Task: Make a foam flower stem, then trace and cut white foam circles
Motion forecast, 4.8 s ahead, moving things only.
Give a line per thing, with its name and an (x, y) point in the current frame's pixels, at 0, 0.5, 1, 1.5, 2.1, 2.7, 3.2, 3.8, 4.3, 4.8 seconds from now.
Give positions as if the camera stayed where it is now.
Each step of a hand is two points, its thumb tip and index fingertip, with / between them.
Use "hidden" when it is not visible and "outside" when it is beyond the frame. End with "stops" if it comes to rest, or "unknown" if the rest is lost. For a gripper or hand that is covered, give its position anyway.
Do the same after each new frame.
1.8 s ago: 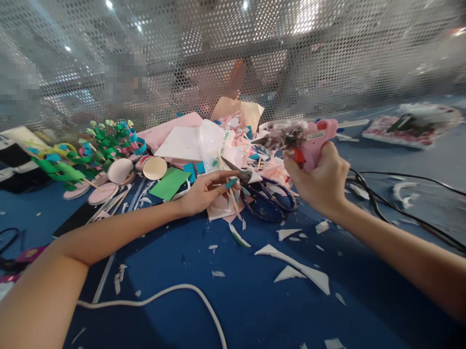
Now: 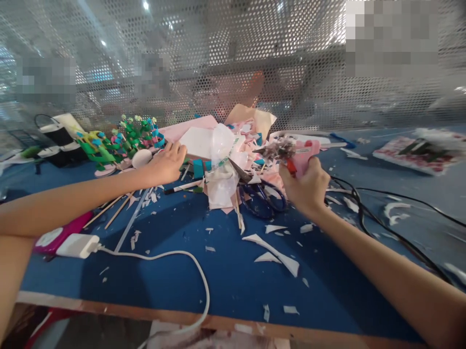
pink hot glue gun: (297, 156) (295, 156) (294, 156) (301, 154) (289, 160) (287, 160) (288, 160) (289, 159) (282, 162) (281, 163)
left hand: (175, 169)/(182, 158) (184, 157)/(180, 161) (193, 168)/(191, 161) (227, 165)/(229, 157) (229, 173)/(232, 164) (228, 173)/(229, 167) (228, 170)/(227, 162) (229, 174)/(227, 166) stops
right hand: (280, 166)/(302, 169) (280, 165)/(300, 170) (278, 167)/(298, 172) (283, 163)/(303, 169) (274, 168)/(293, 174) (273, 170)/(292, 175) (272, 172)/(293, 176) (273, 170)/(293, 175) (266, 174)/(288, 177) (266, 175)/(286, 177)

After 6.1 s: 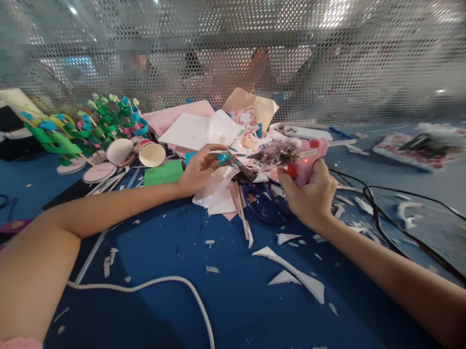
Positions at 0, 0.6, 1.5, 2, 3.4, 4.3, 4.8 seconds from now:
pink hot glue gun: (303, 157) (304, 157) (296, 160) (290, 161) (289, 159) (331, 158) (334, 162)
small blue foam flower: (224, 159) (225, 160) (229, 167) (228, 167) (228, 165) (226, 160) (226, 161)
left hand: (226, 162)/(227, 152) (230, 169)/(222, 158) (231, 173)/(228, 163) (232, 173)/(228, 163) (231, 172)/(227, 163) (227, 169)/(228, 152) (227, 168)/(228, 156)
right hand: (280, 170)/(305, 176) (280, 170)/(305, 176) (275, 172)/(296, 174) (275, 174)/(294, 177) (280, 175)/(294, 176) (325, 167)/(348, 164) unknown

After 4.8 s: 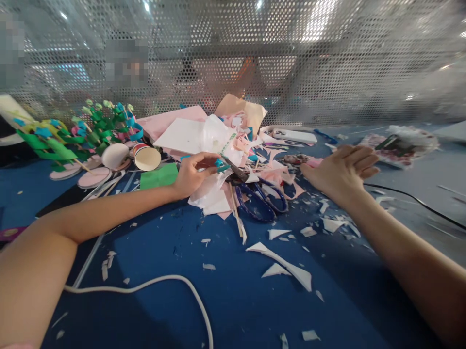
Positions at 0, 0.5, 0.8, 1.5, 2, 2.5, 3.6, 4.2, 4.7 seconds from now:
wooden stick: (237, 212) (237, 212) (238, 203) (249, 184) (246, 188) (241, 181) (239, 185) (241, 183) (241, 181)

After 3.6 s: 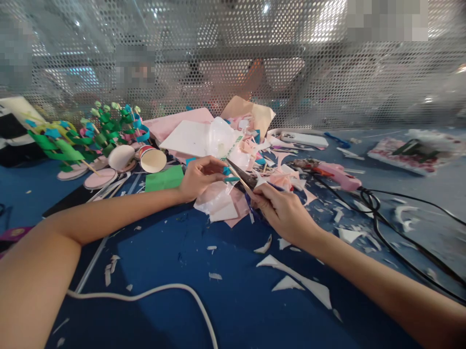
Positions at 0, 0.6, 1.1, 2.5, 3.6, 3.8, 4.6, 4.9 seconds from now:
small blue foam flower: (226, 171) (228, 172) (227, 172) (226, 172) (225, 173) (226, 173) (233, 163) (230, 167)
left hand: (231, 178)/(227, 169) (231, 177)/(227, 169) (230, 178)/(226, 169) (231, 180)/(228, 168) (230, 181)/(227, 169) (230, 181)/(227, 169) (227, 179)/(220, 143) (229, 184)/(234, 160)
right hand: (253, 195)/(254, 201) (259, 193)/(256, 200) (260, 191)/(255, 198) (260, 189)/(254, 194) (262, 189)/(254, 192) (261, 189)/(254, 192) (258, 184)/(253, 200) (254, 186)/(252, 202)

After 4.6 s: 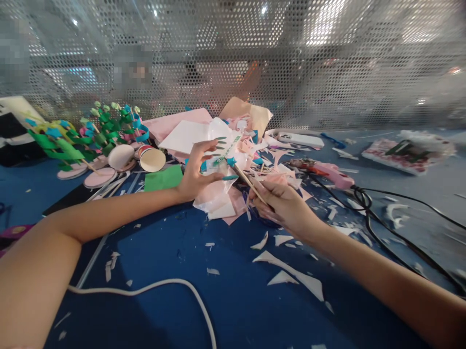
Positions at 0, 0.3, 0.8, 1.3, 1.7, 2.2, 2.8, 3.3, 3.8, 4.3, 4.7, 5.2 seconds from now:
wooden stick: (252, 187) (249, 190) (249, 197) (249, 196) (250, 195) (248, 195) (246, 195) (246, 195) (251, 190) stops
small blue foam flower: (231, 162) (228, 166) (223, 174) (224, 173) (224, 172) (225, 171) hidden hidden hidden hidden hidden hidden
left hand: (225, 178)/(218, 143) (227, 182)/(231, 159) (227, 182)/(232, 169) (228, 180)/(235, 176) (228, 182)/(236, 170) (226, 185)/(228, 155) (226, 181)/(233, 172) (227, 181)/(232, 173) (225, 191)/(220, 150) (228, 213)/(245, 185) (231, 212)/(248, 184) (230, 212)/(245, 195)
right hand: (254, 182)/(250, 198) (250, 184)/(249, 200) (247, 188)/(247, 205) (247, 188)/(247, 204) (248, 185)/(247, 203) (243, 195)/(247, 204) (243, 195)/(247, 205) (243, 195)/(247, 205) (245, 192)/(250, 203) (240, 198)/(246, 208) (238, 198)/(244, 208) (244, 194)/(245, 205)

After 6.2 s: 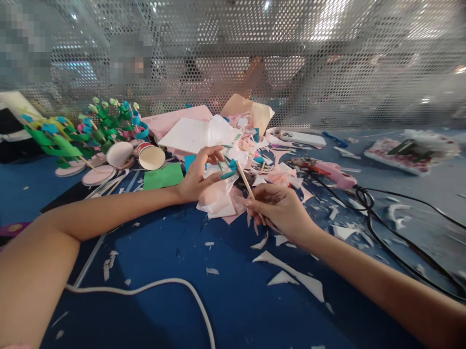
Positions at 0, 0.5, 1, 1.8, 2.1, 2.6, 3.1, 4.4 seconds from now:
wooden stick: (249, 189) (248, 195) (248, 197) (248, 196) (249, 196) (249, 196) (255, 194) (251, 205)
small blue foam flower: (233, 165) (227, 174) (226, 177) (226, 179) (225, 179) (225, 178) (234, 167) (227, 178)
left hand: (224, 179)/(226, 149) (229, 187)/(236, 166) (230, 185)/(234, 174) (229, 187)/(233, 177) (230, 187)/(234, 176) (230, 187)/(233, 177) (227, 184)/(230, 146) (229, 184)/(235, 175)
right hand: (240, 202)/(250, 206) (239, 209)/(250, 207) (240, 208)/(250, 209) (240, 207)/(251, 208) (239, 208)/(251, 208) (239, 210)/(252, 209) (245, 198)/(253, 205) (237, 209)/(242, 216)

